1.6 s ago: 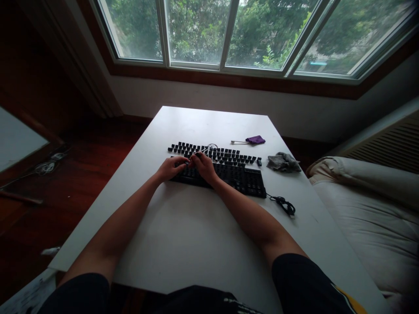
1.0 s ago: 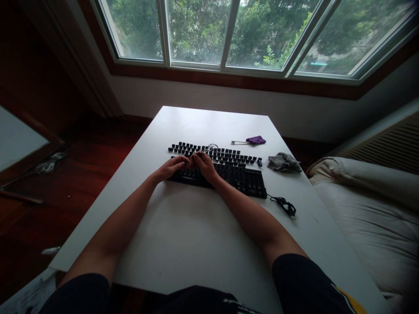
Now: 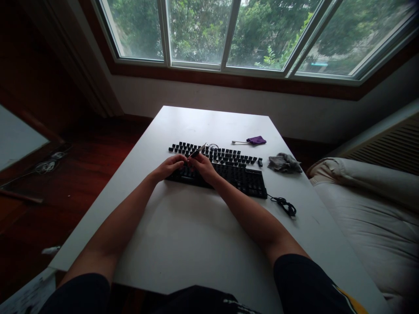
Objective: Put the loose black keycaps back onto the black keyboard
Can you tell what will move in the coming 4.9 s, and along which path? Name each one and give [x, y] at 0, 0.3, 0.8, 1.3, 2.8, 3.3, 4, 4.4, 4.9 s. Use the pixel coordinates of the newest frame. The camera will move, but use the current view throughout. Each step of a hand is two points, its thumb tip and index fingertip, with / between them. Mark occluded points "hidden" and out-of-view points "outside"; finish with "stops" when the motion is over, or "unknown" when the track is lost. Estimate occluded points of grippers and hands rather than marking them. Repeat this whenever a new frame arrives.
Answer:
black wire keycap puller: [196, 153] [195, 154] [195, 154] [193, 153] [187, 151] [191, 149] [192, 148] [194, 162] [191, 159]
right hand: [190, 160]/[190, 160] [189, 161]/[189, 160] [190, 161]/[192, 161] [189, 161]/[194, 160] [190, 159]/[189, 157] [191, 157]/[192, 160] [193, 158]/[195, 159] [198, 167]/[198, 168] [189, 164]/[189, 160]

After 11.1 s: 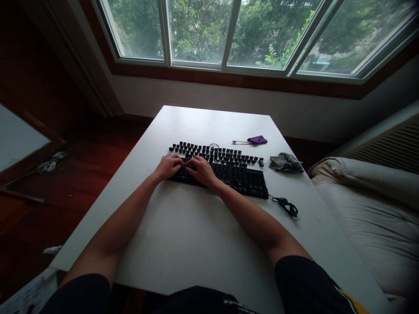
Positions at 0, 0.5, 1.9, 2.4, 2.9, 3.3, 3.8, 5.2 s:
black wire keycap puller: [189, 165] [189, 167] hidden hidden hidden hidden hidden [211, 148]
right hand: [188, 169]/[187, 166] [186, 171]/[186, 168] [185, 169]/[183, 171] [184, 168]/[183, 171] [187, 167]/[185, 169] [189, 172]/[184, 172] [193, 165]/[191, 163] [213, 148]/[214, 150]

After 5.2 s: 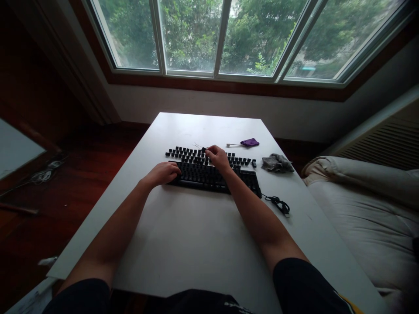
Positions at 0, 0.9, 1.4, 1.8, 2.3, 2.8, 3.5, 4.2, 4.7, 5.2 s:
black wire keycap puller: [204, 151] [272, 179] [275, 178] [276, 184] stops
black keycap: hidden hidden hidden hidden hidden hidden hidden [179, 155] [181, 168] [180, 175]
left hand: [176, 174]/[181, 175] [177, 175]/[181, 176] [166, 167]/[171, 167] [170, 169]/[174, 167] [172, 170]/[175, 169] [170, 171]/[174, 171] [168, 168]/[172, 167] stops
right hand: [206, 151]/[207, 152] [276, 183]/[278, 185] [271, 178]/[270, 176] [246, 171]/[243, 168] [246, 175]/[244, 174] [244, 168]/[242, 167] [196, 166]/[195, 165] [179, 162]/[179, 159] [181, 172]/[181, 170] [182, 179]/[181, 177]

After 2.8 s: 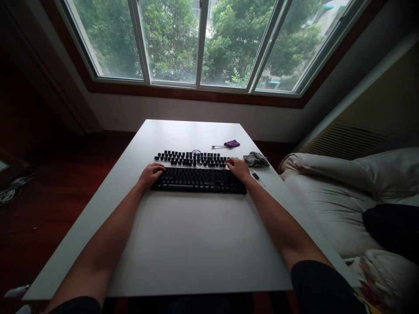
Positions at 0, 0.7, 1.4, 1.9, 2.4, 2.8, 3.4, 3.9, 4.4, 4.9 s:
black keycap: hidden hidden [169, 156] [172, 167] [171, 174] [171, 175] [170, 176] hidden hidden hidden
right hand: [228, 164]/[227, 163] [186, 164]/[185, 164] [170, 163]/[170, 161] [173, 171]/[172, 169] [173, 178]/[173, 177] [173, 179]/[174, 178] stops

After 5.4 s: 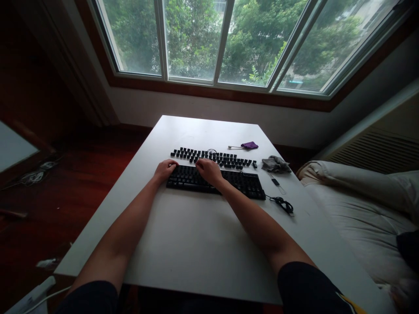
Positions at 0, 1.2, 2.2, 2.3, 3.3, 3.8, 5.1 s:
left hand: [174, 165]/[178, 165] [194, 163]/[195, 163] [198, 179]/[201, 176] [198, 178]/[201, 176] [198, 175]/[199, 172] [198, 177]/[198, 174] [195, 178]/[196, 176]
right hand: [198, 165]/[196, 166] [204, 190]/[201, 180] [203, 190]/[201, 180] [203, 191]/[201, 180] [202, 187]/[201, 175] [203, 188]/[201, 176] [208, 178]/[203, 178]

